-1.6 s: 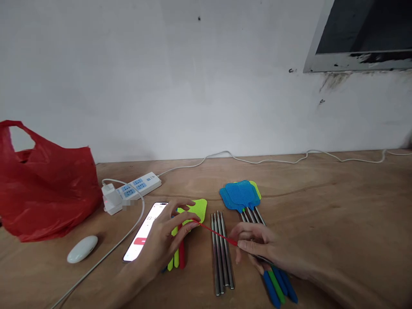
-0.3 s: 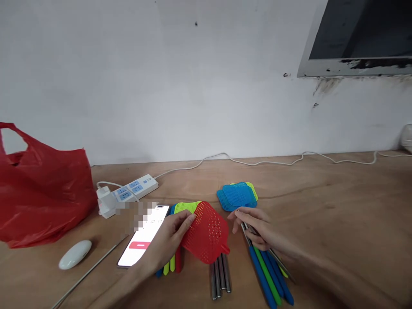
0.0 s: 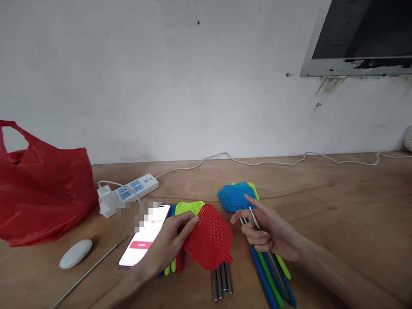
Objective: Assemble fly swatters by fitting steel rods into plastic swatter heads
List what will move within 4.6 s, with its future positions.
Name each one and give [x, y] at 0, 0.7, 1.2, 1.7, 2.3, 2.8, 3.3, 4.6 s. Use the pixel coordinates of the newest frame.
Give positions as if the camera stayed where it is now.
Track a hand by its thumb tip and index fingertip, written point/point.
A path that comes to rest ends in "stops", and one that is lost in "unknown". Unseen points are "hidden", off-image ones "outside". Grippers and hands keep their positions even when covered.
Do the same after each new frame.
red swatter head: [208, 237] [208, 239] [206, 216] [194, 213] [190, 213] stops
steel rod: [267, 251] [262, 254] [259, 255] [258, 250] [253, 239] [249, 237] [245, 239] [240, 254]
left hand: [200, 217]/[195, 236] [199, 215]/[201, 225] [201, 228]/[208, 218] [194, 228]/[196, 220] [191, 221]/[193, 218] [194, 228]/[198, 224] [200, 238]/[205, 237] [201, 240]/[207, 241]
right hand: [240, 201]/[234, 224] [231, 222]/[227, 234] [235, 214]/[227, 222] [238, 213]/[236, 221] [250, 197]/[253, 213] [249, 201]/[245, 210] [240, 206]/[236, 206] [249, 218]/[246, 208]

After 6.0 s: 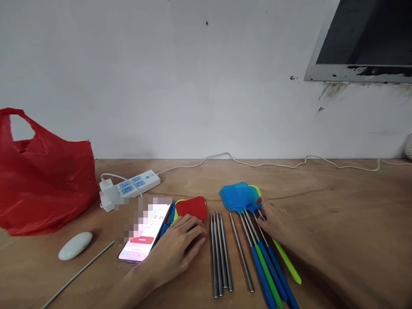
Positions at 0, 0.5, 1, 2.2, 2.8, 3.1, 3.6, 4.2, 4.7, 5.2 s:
lime green swatter head: [256, 192] [251, 177] [242, 179] [260, 185] [259, 193] [261, 191] [262, 197] [254, 194] [254, 208] [252, 217]
steel rod: [267, 226] [264, 210] [256, 212] [233, 218] [229, 218] [229, 221] [224, 226] [218, 220] [216, 228] [223, 232]
lime green handle grip: [288, 263] [283, 259] [277, 258] [213, 241] [202, 238] [201, 245] [198, 246] [191, 238] [188, 243] [196, 242]
left hand: [203, 237]/[209, 240] [202, 238]/[208, 240] [204, 238]/[209, 241] [216, 253]/[214, 247] [205, 240]/[204, 245] [211, 243]/[210, 250] [211, 240]/[214, 239] [206, 229]/[208, 238] [201, 236]/[194, 252] [209, 240]/[207, 245]
right hand: [263, 216]/[256, 205] [262, 206]/[257, 202] [250, 200]/[251, 198] [241, 231]/[238, 198] [237, 232]/[236, 199] [240, 239]/[238, 201] [239, 250]/[232, 209] [239, 241]/[233, 209] [241, 230]/[231, 209] [242, 228]/[227, 211]

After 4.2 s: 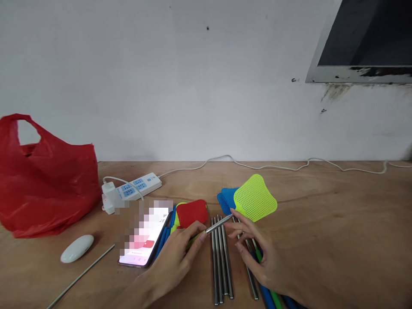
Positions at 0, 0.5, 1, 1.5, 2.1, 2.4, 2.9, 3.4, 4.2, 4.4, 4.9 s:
lime green swatter head: [255, 198] [255, 213] [252, 223] [270, 226] [271, 223] [270, 219] [259, 220] [252, 194] [285, 178] [262, 181] [253, 183]
steel rod: [219, 224] [217, 232] [224, 237] [222, 247] [214, 240] [215, 239] [216, 235] [224, 221] [261, 232] [261, 247] [263, 252]
lime green handle grip: [191, 243] [188, 248] [196, 249] [176, 263] [168, 256] [172, 254] [186, 246] [201, 245] [194, 277] [196, 246] [192, 253]
left hand: [207, 233]/[209, 242] [202, 240]/[195, 256] [210, 245]/[208, 249] [194, 253]/[189, 265] [185, 253]/[184, 258] [191, 252]/[192, 252] [195, 248]/[196, 250] [206, 244]/[209, 247] [207, 259]/[205, 285] [204, 245]/[205, 255] [192, 237]/[182, 258]
right hand: [241, 246]/[234, 213] [242, 235]/[232, 214] [244, 232]/[228, 215] [256, 236]/[248, 217] [269, 202]/[261, 197] [266, 202]/[262, 190] [258, 201]/[258, 188] [240, 200]/[233, 206] [272, 185]/[281, 196] [257, 190]/[257, 199] [251, 191]/[257, 212]

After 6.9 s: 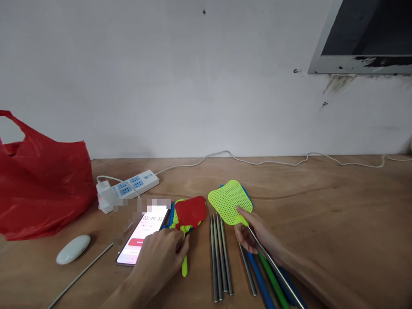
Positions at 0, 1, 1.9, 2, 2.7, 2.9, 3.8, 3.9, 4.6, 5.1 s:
lime green swatter head: [230, 203] [209, 230] [203, 222] [200, 220] [209, 254] [215, 247] [190, 208] stops
steel rod: [275, 267] [282, 274] [264, 232] [264, 230] [265, 260] [265, 259] [259, 252] [259, 252] [248, 245] [238, 259]
left hand: [183, 235]/[175, 256] [190, 224]/[202, 215] [197, 218]/[201, 212] [191, 210]/[193, 207] [205, 226]/[205, 217] [202, 224]/[200, 210] [182, 213]/[188, 208] [180, 214]/[188, 211] [198, 233]/[206, 224] [204, 253]/[213, 241]
right hand: [233, 205]/[241, 242] [229, 243]/[227, 267] [236, 227]/[239, 229] [239, 225]/[238, 227] [227, 237]/[231, 226] [230, 239]/[234, 222] [245, 205]/[239, 204] [246, 205]/[239, 203] [242, 206]/[242, 196] [231, 228]/[229, 226]

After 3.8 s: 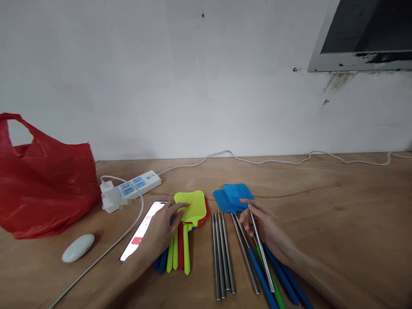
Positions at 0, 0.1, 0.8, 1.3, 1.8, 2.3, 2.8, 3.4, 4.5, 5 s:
steel rod: [261, 250] [262, 250] [250, 243] [240, 257] [233, 258] [232, 256] [231, 252] stops
left hand: [184, 211]/[190, 207] [182, 213]/[189, 210] [199, 231]/[208, 222] [206, 251]/[215, 239] [209, 257]/[215, 243] [210, 261]/[214, 246] [209, 253]/[217, 237] [202, 237]/[212, 224] unknown
right hand: [246, 203]/[240, 202] [247, 203]/[240, 201] [243, 204]/[243, 194] [233, 226]/[230, 224] [232, 278]/[246, 256] outside/[247, 264] [233, 257]/[240, 246] [250, 221]/[250, 220] stops

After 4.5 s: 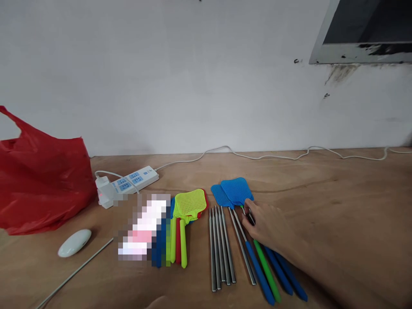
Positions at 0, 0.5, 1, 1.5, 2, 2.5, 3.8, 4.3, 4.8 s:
blue fly swatter: [241, 228] [241, 228] [241, 228] [247, 228] [248, 227] [251, 214] [236, 217] [238, 216] [233, 211]
right hand: [247, 214]/[247, 214] [247, 214]/[247, 214] [244, 214]/[246, 216] [246, 222]/[250, 224] [241, 215]/[247, 218] [252, 194]/[254, 198] [248, 196]/[243, 196] [261, 190]/[262, 195] [253, 191]/[249, 192]

